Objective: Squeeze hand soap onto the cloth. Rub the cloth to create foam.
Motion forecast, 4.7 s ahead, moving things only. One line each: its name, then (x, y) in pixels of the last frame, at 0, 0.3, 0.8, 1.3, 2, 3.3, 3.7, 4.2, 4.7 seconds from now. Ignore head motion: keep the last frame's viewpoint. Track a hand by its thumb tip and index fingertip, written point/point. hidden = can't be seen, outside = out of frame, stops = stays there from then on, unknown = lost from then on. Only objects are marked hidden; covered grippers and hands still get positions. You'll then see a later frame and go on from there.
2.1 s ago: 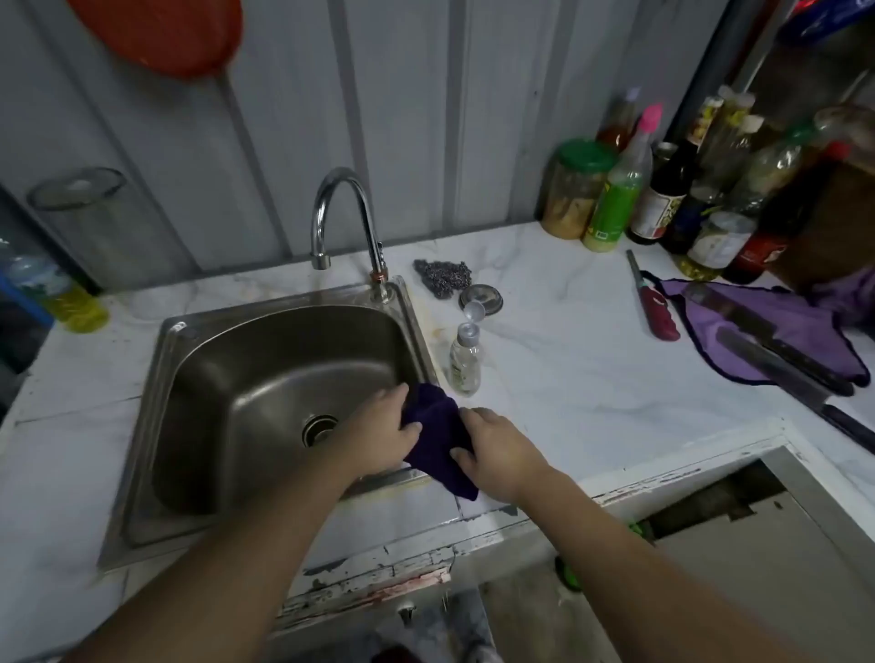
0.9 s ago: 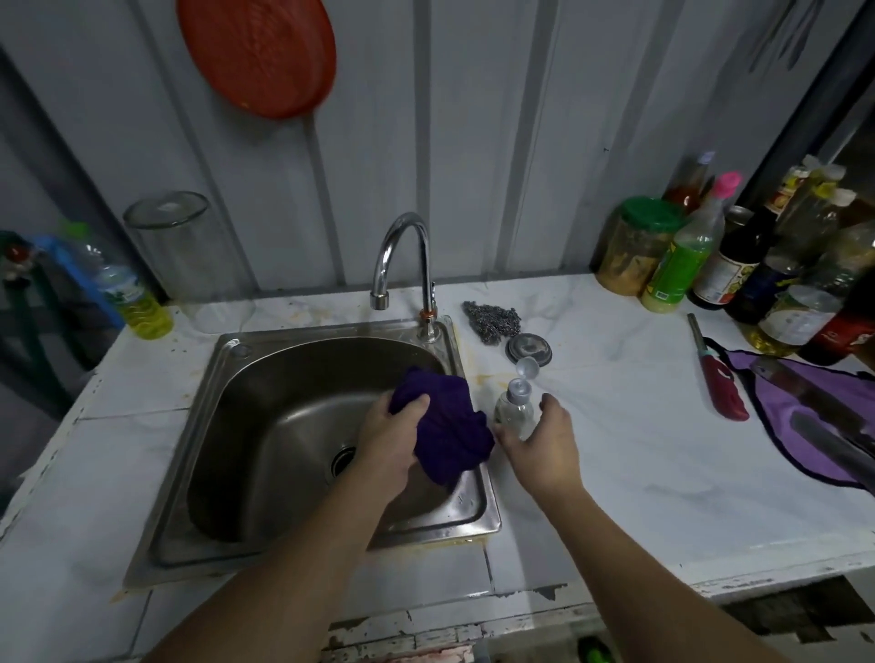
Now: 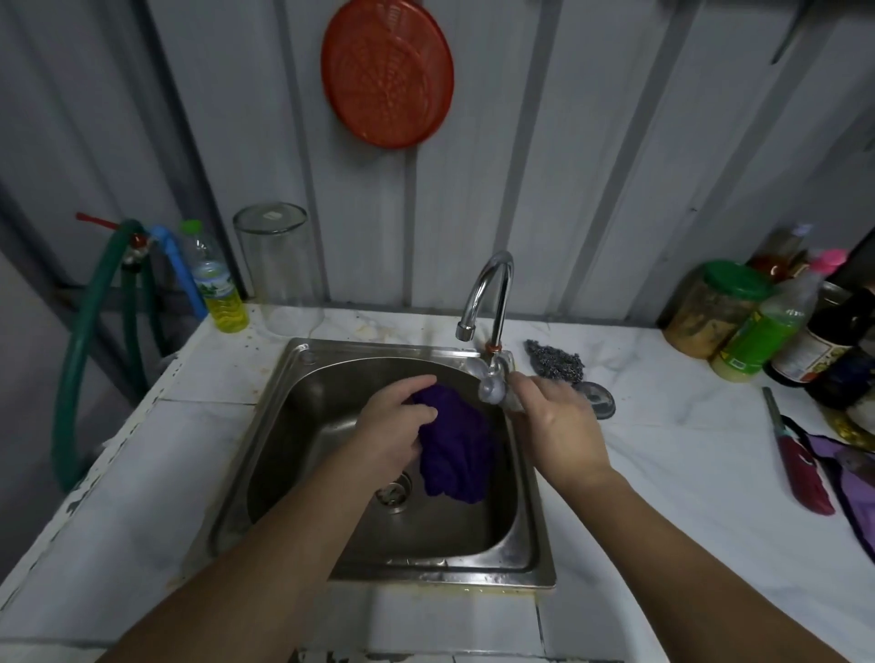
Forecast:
purple cloth: (455, 443) (457, 439) (458, 436) (460, 437) (463, 438) (465, 437) (473, 438) (466, 436) (413, 417)
small clear flip-cap soap bottle: (509, 390) (499, 379) (487, 380) (492, 381) (490, 382) (553, 425) (572, 472) stops
left hand: (433, 417)/(437, 380) (433, 413)/(437, 376) (432, 411)/(432, 375) (435, 410)/(435, 375) (437, 411)/(438, 375) (438, 413)/(439, 377) (446, 413)/(446, 379) (435, 412)/(434, 377) (390, 393)/(404, 392)
right hand: (528, 418)/(516, 383) (532, 388)/(510, 358) (511, 368)/(493, 356) (517, 364)/(498, 355) (516, 369)/(496, 354) (540, 432)/(560, 415) (561, 463)/(586, 462) (521, 461)/(537, 434) (439, 383)/(427, 385)

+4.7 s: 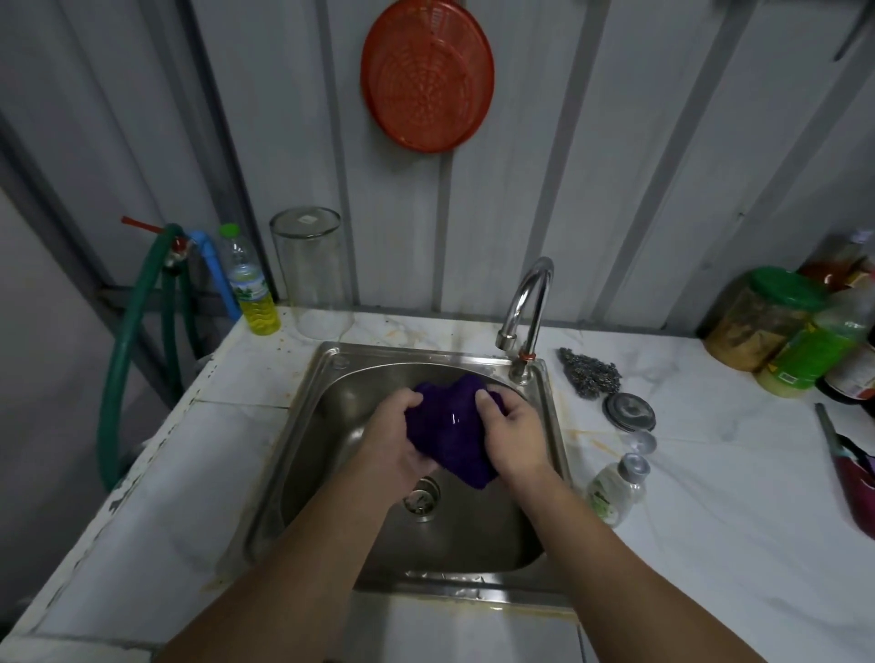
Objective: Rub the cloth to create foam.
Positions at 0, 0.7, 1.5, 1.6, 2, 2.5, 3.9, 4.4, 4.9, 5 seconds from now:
purple cloth: (453, 428) (448, 428) (417, 422) (440, 431) (441, 415) (442, 416) (422, 413) (428, 410) (445, 440) (448, 434)
left hand: (430, 402)/(443, 402) (438, 384)/(464, 388) (425, 388)/(439, 405) (448, 389)/(461, 405) (417, 374)/(442, 383) (437, 397)/(445, 406) (434, 395)/(433, 412) (425, 406)/(443, 414) (452, 401)/(467, 420) (444, 389)/(462, 414)
right hand: (479, 393)/(467, 396) (447, 354)/(448, 394) (431, 371)/(427, 406) (454, 369)/(451, 400) (460, 418)/(454, 412) (452, 389)/(443, 421) (415, 408)/(421, 439) (433, 387)/(433, 418) (465, 391)/(457, 418) (467, 403)/(455, 426)

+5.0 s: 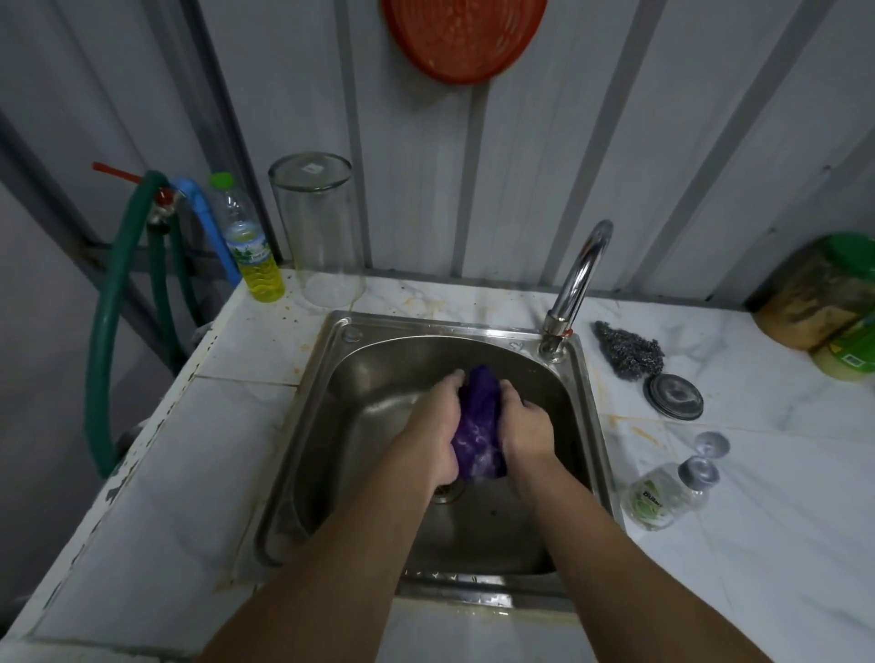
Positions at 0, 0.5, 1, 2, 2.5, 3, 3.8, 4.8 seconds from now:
purple cloth: (479, 424) (472, 421) (462, 415) (484, 439) (479, 439) (487, 425) (466, 426) (466, 418)
left hand: (476, 375)/(496, 402) (436, 339)/(457, 359) (448, 354)/(462, 380) (485, 362)/(500, 386) (471, 357)/(493, 382) (466, 385)/(487, 374) (466, 370)/(477, 394) (466, 364)/(478, 378)
right hand: (499, 388)/(485, 412) (487, 365)/(481, 365) (445, 403)/(455, 430) (511, 367)/(502, 400) (507, 361)/(498, 396) (519, 369)/(496, 390) (473, 373)/(476, 408) (450, 404)/(458, 426)

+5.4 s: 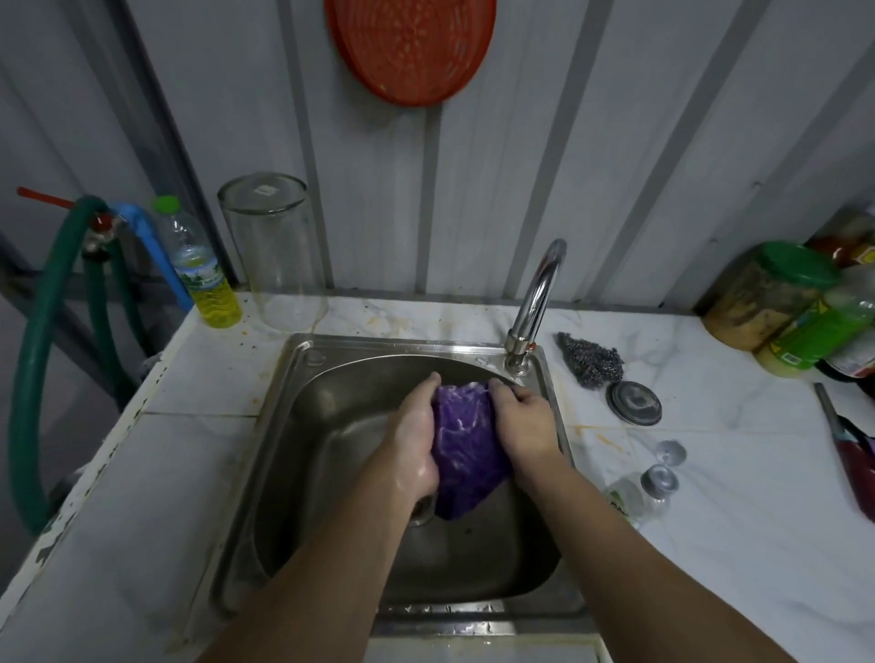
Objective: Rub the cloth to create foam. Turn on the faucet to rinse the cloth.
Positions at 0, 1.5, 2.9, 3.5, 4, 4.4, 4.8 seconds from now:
purple cloth: (468, 446) (508, 397) (486, 407) (475, 385) (483, 417) (494, 405) (501, 388)
left hand: (451, 374)/(486, 403) (503, 346)/(519, 357) (467, 373)/(488, 382) (467, 352)/(485, 361) (473, 343)/(485, 363) (491, 346)/(492, 363) (497, 354)/(504, 376)
right hand: (489, 381)/(480, 406) (569, 329)/(520, 309) (482, 412)/(496, 386) (467, 390)/(472, 356) (500, 377)/(478, 402) (503, 382)/(486, 376) (493, 389)/(501, 384)

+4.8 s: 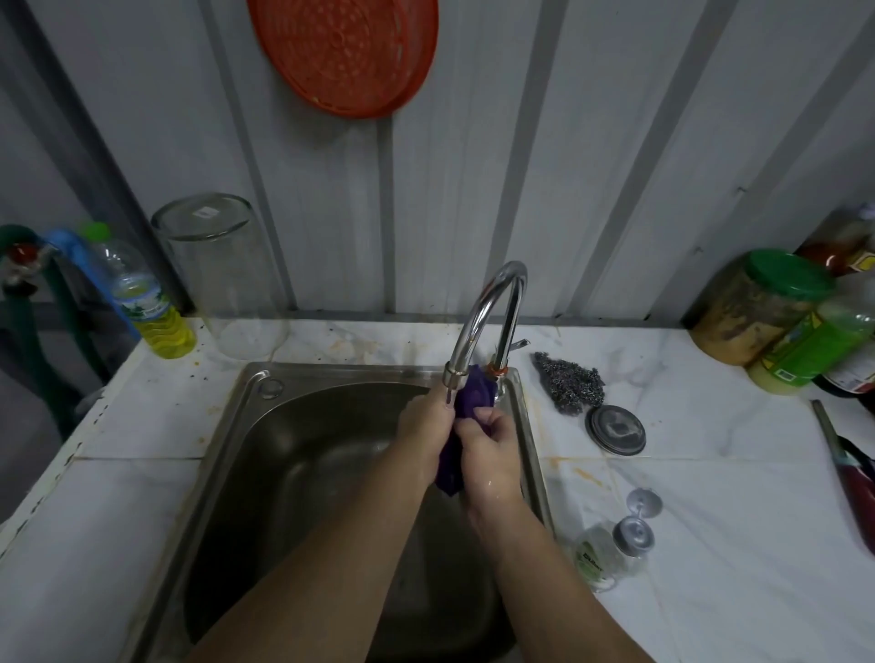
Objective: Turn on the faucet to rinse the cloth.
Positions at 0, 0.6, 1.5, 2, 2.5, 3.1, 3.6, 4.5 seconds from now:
purple cloth: (462, 424) (432, 433) (436, 429) (422, 448) (437, 426) (438, 454) (439, 417) (440, 421)
left hand: (458, 385)/(468, 409) (417, 359)/(438, 396) (408, 382)/(425, 401) (422, 378)/(449, 401) (428, 389)/(453, 388) (453, 399)/(463, 403) (423, 364)/(445, 382) (460, 404)/(459, 411)
right hand: (453, 425)/(462, 420) (451, 392)/(454, 388) (463, 385)/(455, 408) (423, 383)/(427, 422) (448, 390)/(459, 395) (455, 413)/(450, 415) (448, 388)/(436, 396) (469, 395)/(478, 378)

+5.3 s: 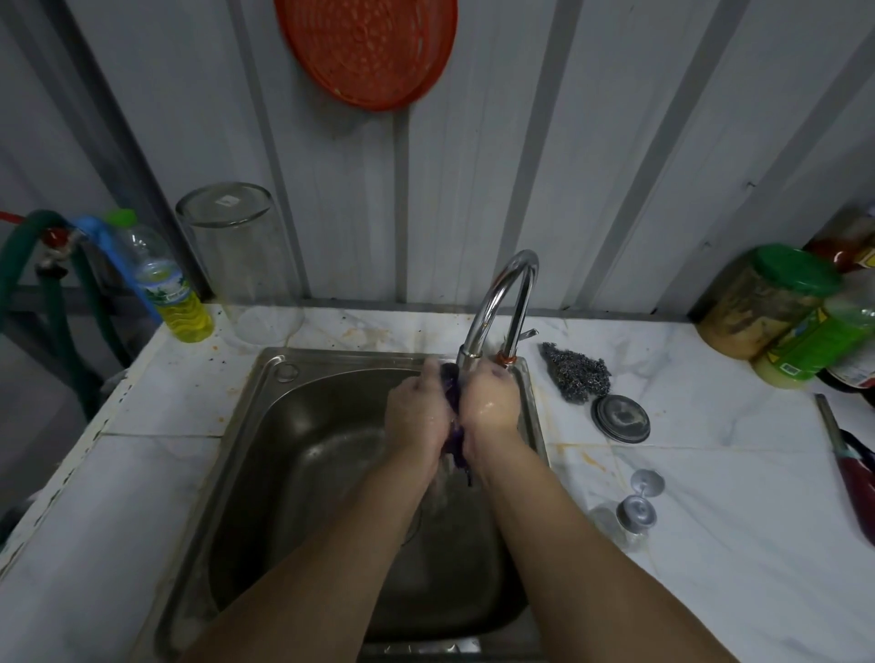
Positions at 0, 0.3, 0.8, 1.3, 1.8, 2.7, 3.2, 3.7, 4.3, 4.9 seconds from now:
purple cloth: (454, 414) (454, 388) (454, 420) (455, 416) (455, 419) (464, 414) (456, 397) (462, 399) (450, 413) (462, 410)
left hand: (429, 358)/(458, 391) (427, 370)/(439, 371) (434, 369)/(453, 390) (435, 372)/(460, 384) (418, 370)/(445, 399) (402, 341)/(436, 370) (442, 359)/(440, 355) (426, 358)/(446, 376) (437, 395)/(443, 360) (475, 474)/(478, 452)
right hand: (473, 364)/(450, 372) (439, 380)/(475, 353) (468, 375)/(454, 395) (437, 392)/(458, 361) (452, 375)/(454, 381) (482, 373)/(470, 385) (453, 383)/(468, 377) (458, 379)/(459, 374) (469, 362)/(464, 385) (441, 388)/(452, 367)

